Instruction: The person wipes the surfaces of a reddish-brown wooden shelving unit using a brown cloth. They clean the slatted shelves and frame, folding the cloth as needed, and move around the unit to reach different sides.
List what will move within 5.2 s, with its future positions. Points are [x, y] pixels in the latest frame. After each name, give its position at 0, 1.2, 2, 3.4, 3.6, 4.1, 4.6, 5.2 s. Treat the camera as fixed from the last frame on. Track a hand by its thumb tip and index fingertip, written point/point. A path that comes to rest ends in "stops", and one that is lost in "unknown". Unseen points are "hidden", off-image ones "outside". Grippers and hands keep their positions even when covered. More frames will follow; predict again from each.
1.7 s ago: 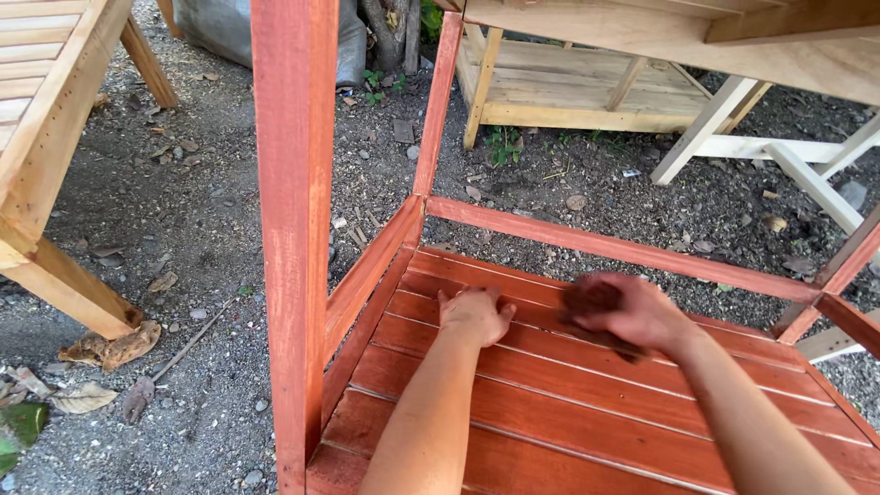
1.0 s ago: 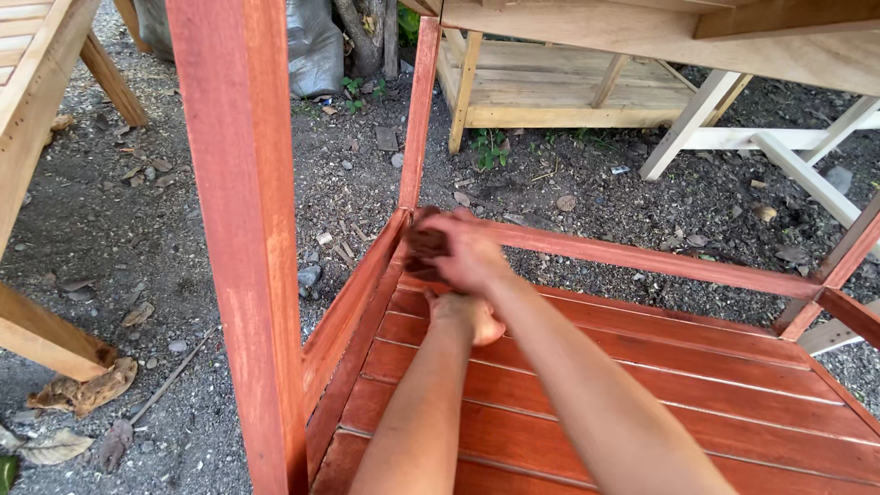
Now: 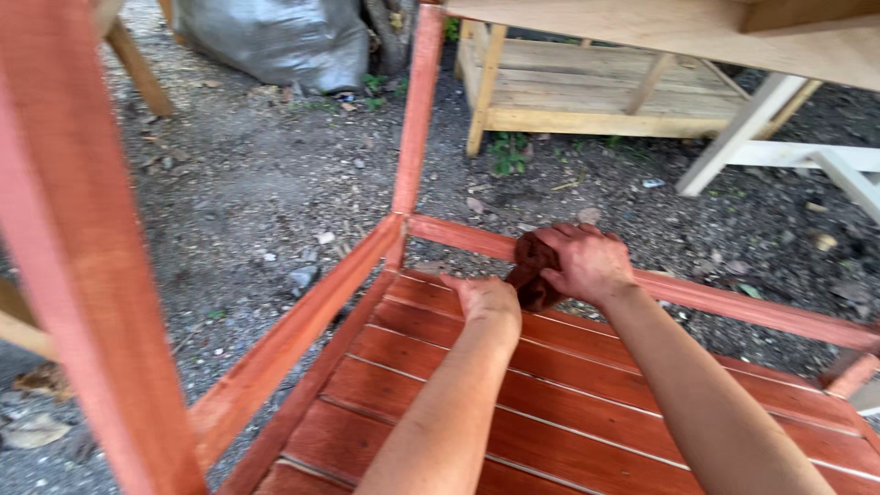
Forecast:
brown cloth: [535, 269] [403, 215] [404, 213] [801, 279] outside [591, 407] [615, 433] outside
left hand: [500, 309]/[494, 294] [362, 243]/[362, 235] [410, 252]/[405, 231] [460, 233]/[474, 180] [436, 248]/[459, 185] [331, 262]/[359, 218] [535, 424]/[561, 373] outside
right hand: [546, 277]/[545, 234] [400, 212]/[403, 184] [424, 215]/[411, 192] [842, 280]/[855, 255] outside [571, 431]/[601, 397] [745, 388]/[709, 385] outside

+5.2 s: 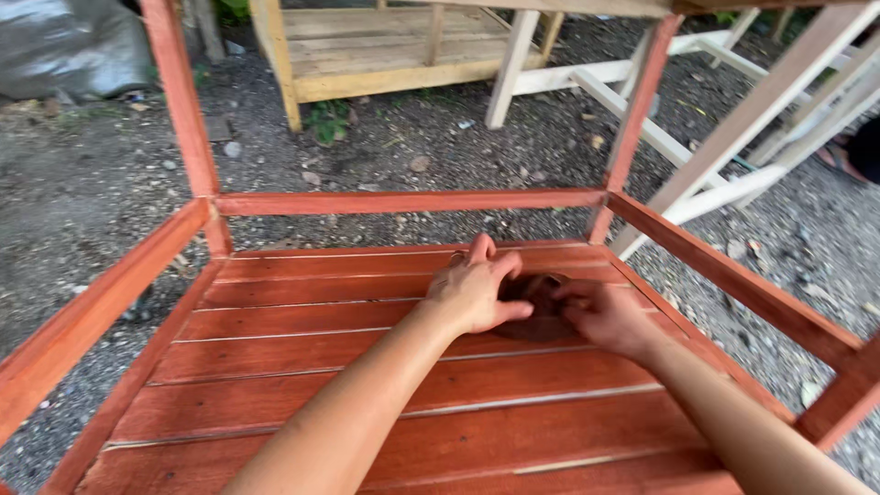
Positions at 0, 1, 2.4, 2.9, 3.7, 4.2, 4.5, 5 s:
brown cloth: [539, 305] [526, 354] [565, 331] [561, 316] [557, 315] [541, 313] [542, 311] [535, 309]
left hand: [520, 312]/[506, 279] [514, 384]/[487, 352] [473, 305]/[468, 279] [459, 286]/[446, 287] [420, 303]/[428, 299] [408, 299]/[416, 298] [415, 297]/[419, 295] [404, 302]/[402, 298]
right hand: [567, 305]/[559, 292] [541, 303]/[556, 328] [577, 262]/[568, 234] [565, 226]/[578, 232] [552, 259]/[544, 256] [541, 249]/[552, 252] [543, 241]/[550, 238] [533, 250]/[525, 243]

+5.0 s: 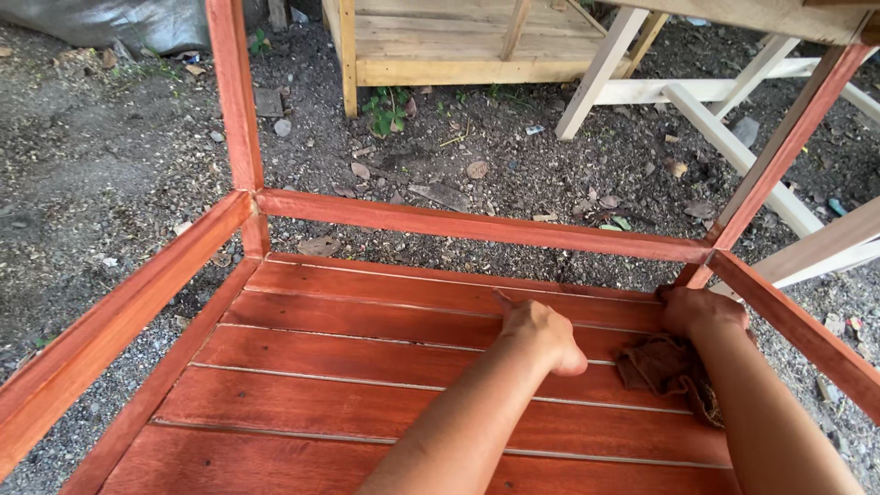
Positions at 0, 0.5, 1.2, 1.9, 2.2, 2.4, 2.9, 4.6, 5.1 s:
brown cloth: [665, 368] [696, 398] [715, 465] [747, 257] [775, 229] [699, 263] [726, 288] [757, 267] [674, 307]
left hand: [561, 356]/[546, 345] [494, 358]/[504, 319] [507, 364]/[549, 281] [587, 271]/[588, 193] [572, 283]/[571, 210] [575, 285]/[581, 211] [568, 291]/[569, 217] [541, 308]/[544, 229] [523, 317]/[530, 237]
right hand: [674, 306]/[657, 293] [725, 353]/[716, 329] [724, 338]/[699, 277] [714, 136]/[708, 103] [773, 35]/outside [724, 110]/[721, 79] [767, 85]/[770, 56] [724, 145]/[745, 117] [679, 277]/[675, 251]

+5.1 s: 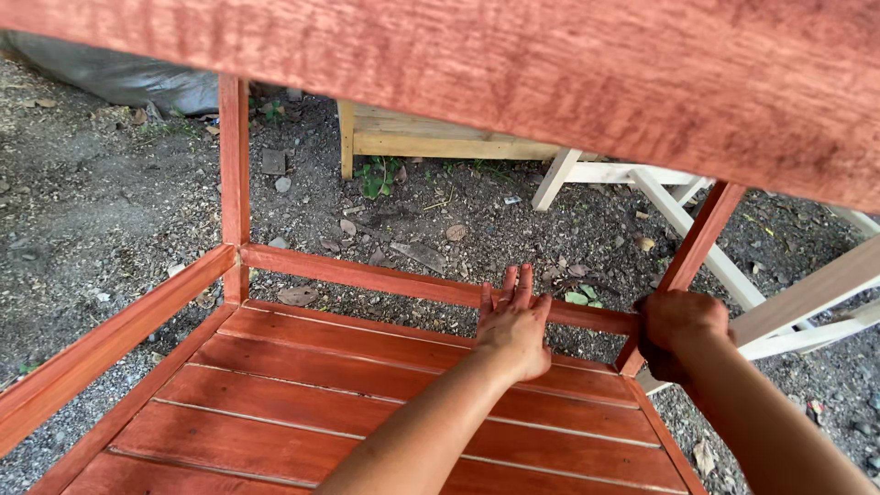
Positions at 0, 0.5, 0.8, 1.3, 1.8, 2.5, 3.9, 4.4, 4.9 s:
brown cloth: [660, 355] [663, 361] [665, 367] [692, 332] [680, 379] [583, 409] [580, 414] [577, 422] [582, 441]
left hand: [540, 352]/[547, 290] [534, 361]/[541, 300] [530, 360]/[538, 301] [546, 366]/[557, 309] [540, 377]/[556, 320] [544, 397]/[560, 343] [520, 416]/[495, 401] [526, 419]/[497, 407] [535, 424]/[499, 411]
right hand: [663, 330]/[660, 310] [650, 353]/[653, 332] [670, 357]/[668, 338] [710, 270]/[731, 282] [605, 357]/[623, 349] [582, 357]/[629, 351] [601, 363]/[638, 368] [599, 368]/[626, 359] [603, 387]/[642, 369]

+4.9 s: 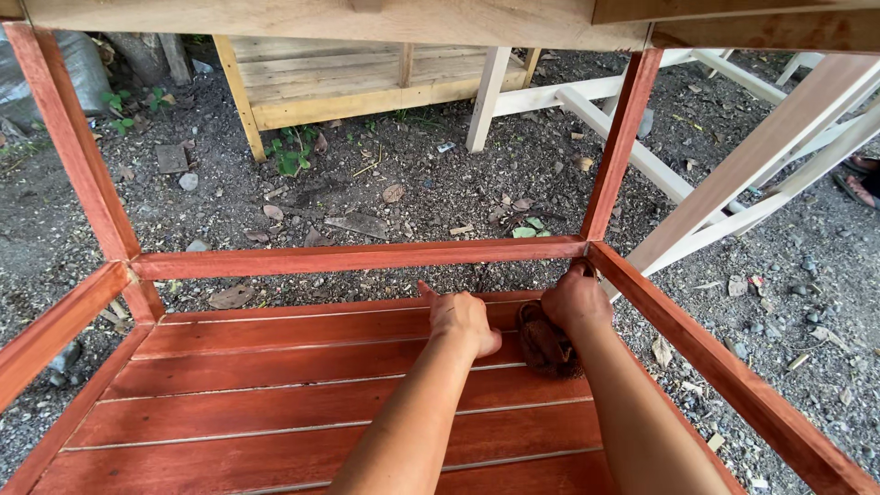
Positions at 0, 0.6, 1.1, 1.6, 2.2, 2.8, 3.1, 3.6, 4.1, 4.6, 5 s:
brown cloth: [545, 340] [546, 339] [544, 355] [536, 355] [527, 370] [540, 372] [544, 369] [501, 361] [558, 324] [323, 358] [619, 356]
left hand: [496, 333]/[464, 331] [493, 337]/[463, 337] [490, 344]/[464, 336] [483, 359]/[457, 347] [482, 370]/[457, 356] [484, 373]/[460, 353] [489, 361]/[455, 351] [461, 350]/[456, 340] [416, 355]/[437, 345] [283, 368]/[297, 339] [267, 405]/[289, 357]
right hand: [554, 288]/[585, 264] [559, 275]/[573, 246] [563, 291]/[576, 258] [553, 307]/[568, 296] [543, 330]/[557, 327] [548, 330]/[561, 322] [544, 323]/[557, 314] [495, 399]/[483, 345] [539, 332]/[543, 313] [330, 388]/[325, 346] [598, 358]/[595, 330]

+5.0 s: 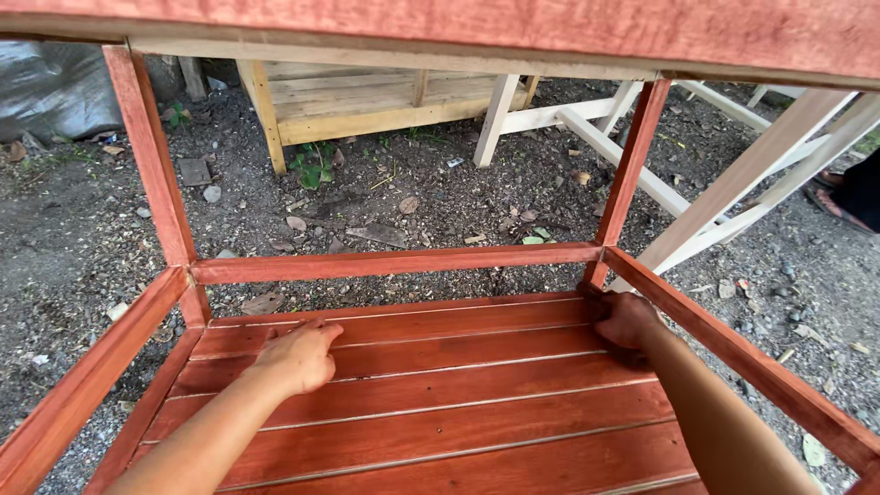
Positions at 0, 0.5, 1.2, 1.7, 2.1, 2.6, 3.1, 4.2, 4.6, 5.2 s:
brown cloth: [609, 323] [570, 317] [578, 317] [554, 305] [574, 311] [463, 326] [396, 336] [320, 414] [543, 326] [404, 386]
left hand: [323, 361]/[336, 325] [408, 360]/[401, 336] [406, 361]/[403, 336] [404, 355]/[403, 339] [392, 370]/[402, 338] [350, 342]/[360, 314] [304, 369]/[306, 352] [313, 348]/[317, 332] [359, 366]/[363, 314] [355, 390]/[390, 341]
right hand: [592, 325]/[589, 304] [565, 329]/[560, 297] [558, 301]/[553, 296] [547, 313]/[545, 293] [562, 307]/[556, 292] [447, 318]/[456, 304] [410, 363]/[400, 319] [338, 450]/[318, 377] [554, 352]/[567, 294] [424, 387]/[395, 340]

